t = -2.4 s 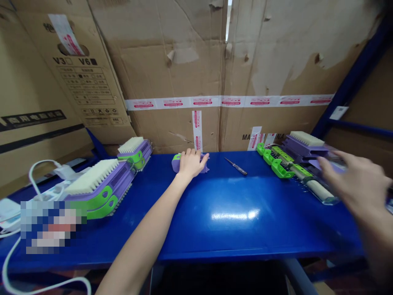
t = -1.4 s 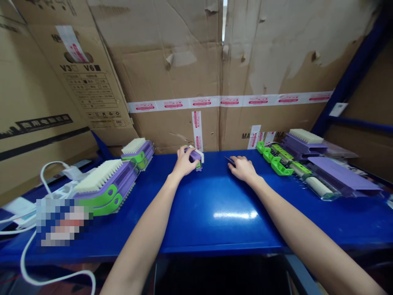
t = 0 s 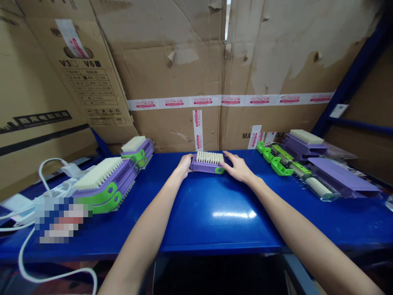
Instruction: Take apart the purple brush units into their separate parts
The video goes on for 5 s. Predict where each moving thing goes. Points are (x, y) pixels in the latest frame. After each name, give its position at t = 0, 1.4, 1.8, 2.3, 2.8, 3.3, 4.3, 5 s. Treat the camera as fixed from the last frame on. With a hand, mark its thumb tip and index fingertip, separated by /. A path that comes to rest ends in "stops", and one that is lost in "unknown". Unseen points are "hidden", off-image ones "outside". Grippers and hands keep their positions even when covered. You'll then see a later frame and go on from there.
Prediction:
purple brush body with white bristles: (207, 163) (207, 168) (206, 169) (207, 169) (200, 168) (199, 166) (198, 166) (195, 163)
green U-shaped end cap: (219, 170) (212, 175) (211, 176) (211, 175) (219, 168) stops
left hand: (195, 155)/(199, 157) (212, 159)/(206, 162) (212, 160)/(205, 162) (212, 159)/(205, 161) (203, 156)/(197, 159) (200, 154)/(194, 157) (200, 153)/(193, 155) (204, 169)/(194, 156)
right hand: (221, 163)/(222, 152) (210, 178)/(211, 160) (210, 179)/(211, 161) (210, 179)/(211, 160) (216, 175)/(216, 159) (213, 172)/(219, 155) (235, 165)/(231, 159) (233, 163)/(232, 157)

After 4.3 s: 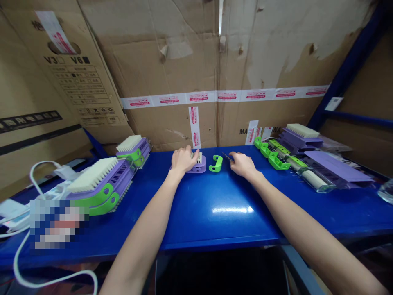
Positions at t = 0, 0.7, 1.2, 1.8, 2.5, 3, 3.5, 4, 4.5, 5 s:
purple brush body with white bristles: (196, 163) (193, 161) (178, 146) (198, 149) (183, 148) (179, 151) (171, 156) stops
flat green plate with holes: hidden hidden hidden hidden (227, 144) (237, 145) (227, 151) (224, 155) (223, 148) (221, 160)
left hand: (198, 150)/(191, 153) (202, 166)/(191, 154) (172, 133)/(173, 137) (185, 134)/(197, 139) (170, 136)/(181, 141) unknown
right hand: (233, 161)/(229, 155) (230, 159)/(230, 153) (230, 157)/(230, 151) (211, 160)/(210, 144) (229, 149)/(226, 138) (235, 148)/(236, 136) (228, 149)/(229, 143) (225, 149)/(224, 145) (219, 150)/(222, 138) (221, 150)/(222, 145)

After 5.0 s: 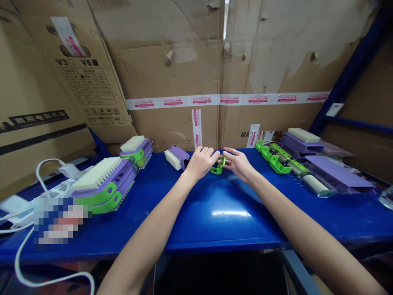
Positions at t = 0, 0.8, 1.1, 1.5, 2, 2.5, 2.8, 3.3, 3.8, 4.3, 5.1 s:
green U-shaped end cap: (217, 169) (217, 169) (217, 169) (217, 169) (217, 169) (217, 169) (217, 169) (217, 169) (217, 169) (215, 165) (244, 191)
flat green plate with holes: (223, 161) (223, 147) (224, 148) (259, 161) (318, 176) (311, 176) (313, 178) (316, 180) stops
metal wire spring: (213, 158) (212, 151) (202, 145) (189, 145) (190, 146) hidden hidden hidden hidden hidden hidden
left hand: (216, 159)/(218, 156) (214, 149)/(214, 155) (204, 143)/(203, 144) (191, 147)/(188, 144) stops
right hand: (223, 152)/(224, 147) (220, 153)/(225, 138) (223, 154)/(222, 143) (259, 165)/(257, 161) (313, 177)/(318, 179) (309, 177)/(312, 182) (306, 177)/(310, 177) (320, 185)/(319, 182) (271, 175)/(271, 169) (218, 175)/(209, 166) (243, 199)/(243, 188)

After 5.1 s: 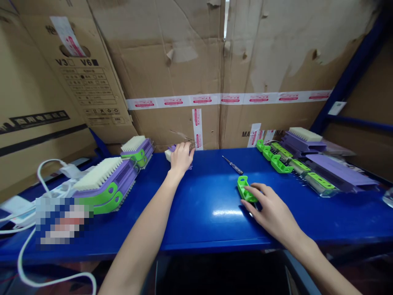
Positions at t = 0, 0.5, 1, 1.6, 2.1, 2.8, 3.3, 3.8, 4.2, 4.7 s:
green U-shaped end cap: (246, 191) (285, 186) (295, 180) stops
metal wire spring: hidden hidden hidden (210, 151) (223, 164) (293, 161) (294, 165) (294, 166) stops
left hand: (193, 149)/(190, 145) (193, 149)/(190, 145) (193, 149)/(190, 146) (208, 155)/(210, 145) (218, 160)/(226, 151) (206, 155)/(205, 149) (205, 155)/(205, 150) (206, 155)/(205, 150) (205, 155)/(205, 151) (205, 155)/(205, 153)
right hand: (245, 199)/(244, 188) (287, 193)/(288, 186) (295, 186)/(300, 177) (245, 164)/(242, 153) (225, 170)/(221, 164) (295, 164)/(299, 155) (299, 169)/(301, 162) (301, 166)/(304, 158) (302, 164)/(307, 154) (303, 166)/(304, 163)

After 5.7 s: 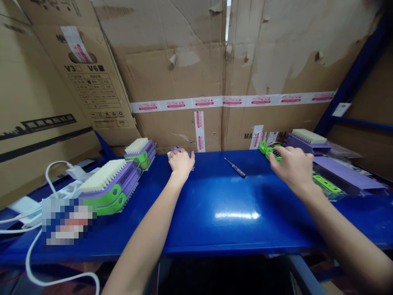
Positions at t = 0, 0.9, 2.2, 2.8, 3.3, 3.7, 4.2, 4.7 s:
purple brush body with white bristles: (179, 158) (213, 161) (219, 156) (220, 156) (219, 156) (219, 154) (222, 156) (222, 152)
left hand: (191, 152)/(183, 154) (210, 164)/(205, 154) (210, 162)/(216, 147) (208, 159)/(216, 149) (213, 161)/(219, 146) (211, 159)/(207, 136) (211, 162)/(217, 149) (210, 157)/(218, 147)
right hand: (271, 153)/(274, 152) (224, 163)/(222, 151) (231, 162)/(224, 144) (228, 163)/(231, 140) (230, 161)/(223, 144) (233, 160)/(227, 140) (232, 161)/(232, 139) (236, 151)/(247, 137)

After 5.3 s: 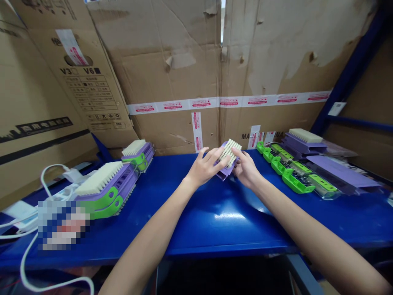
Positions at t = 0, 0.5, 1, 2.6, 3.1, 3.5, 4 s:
purple brush body with white bristles: (227, 159) (231, 161) (226, 163) hidden (343, 159) (337, 157) (337, 157)
left hand: (218, 163)/(228, 157) (218, 167)/(229, 152) (222, 163)/(230, 158) (196, 163)/(189, 160) stops

